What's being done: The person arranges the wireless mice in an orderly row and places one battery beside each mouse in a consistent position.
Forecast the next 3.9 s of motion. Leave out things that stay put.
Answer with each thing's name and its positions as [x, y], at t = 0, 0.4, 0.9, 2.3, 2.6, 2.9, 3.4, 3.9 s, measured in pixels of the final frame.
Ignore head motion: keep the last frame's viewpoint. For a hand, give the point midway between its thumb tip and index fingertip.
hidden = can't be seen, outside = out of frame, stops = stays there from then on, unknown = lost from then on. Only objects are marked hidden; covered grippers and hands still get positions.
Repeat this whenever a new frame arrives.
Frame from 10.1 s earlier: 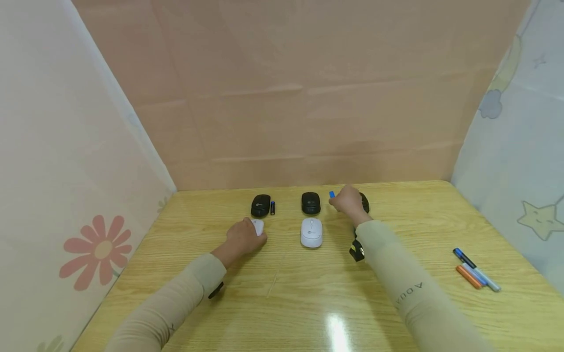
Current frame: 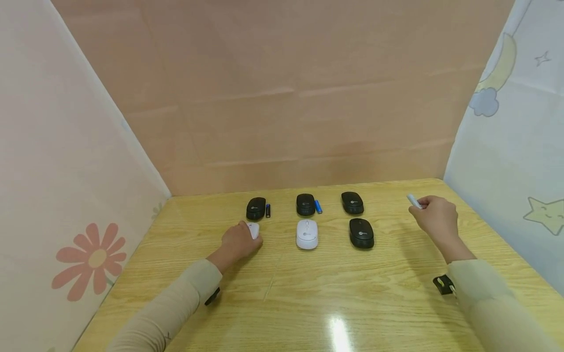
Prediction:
pale gray battery: [414, 201] [399, 200] [381, 200] [367, 204] stops
right hand: [423, 208] [406, 207] [388, 209] [377, 214] [378, 214] [377, 214] [377, 214] [384, 213]

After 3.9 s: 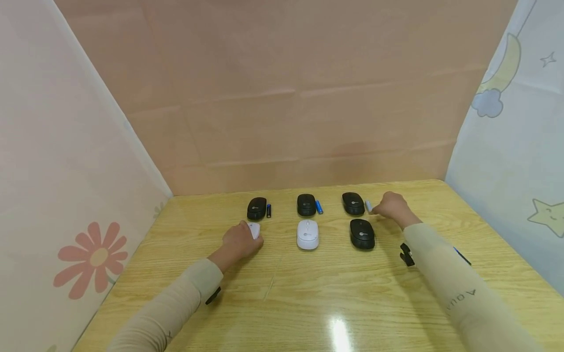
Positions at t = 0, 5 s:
black battery with blue end: [464, 257] [446, 237]
right hand: [384, 214] [465, 250]

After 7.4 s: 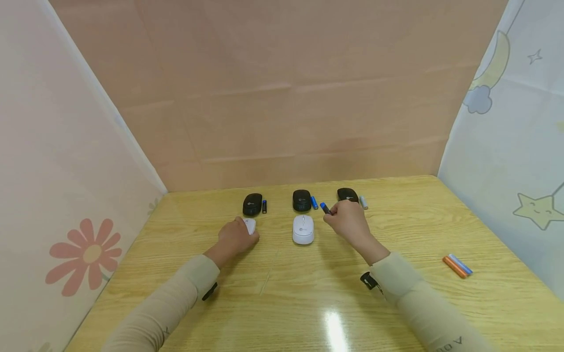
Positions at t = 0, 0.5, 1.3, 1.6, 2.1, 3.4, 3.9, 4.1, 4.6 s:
black battery with blue end: [325, 209] [294, 218] [269, 229] [267, 229] hidden hidden [261, 232] stops
right hand: [334, 223] [304, 233] [276, 239] [274, 239] [270, 241] [267, 244] [268, 244] [270, 245] [288, 236]

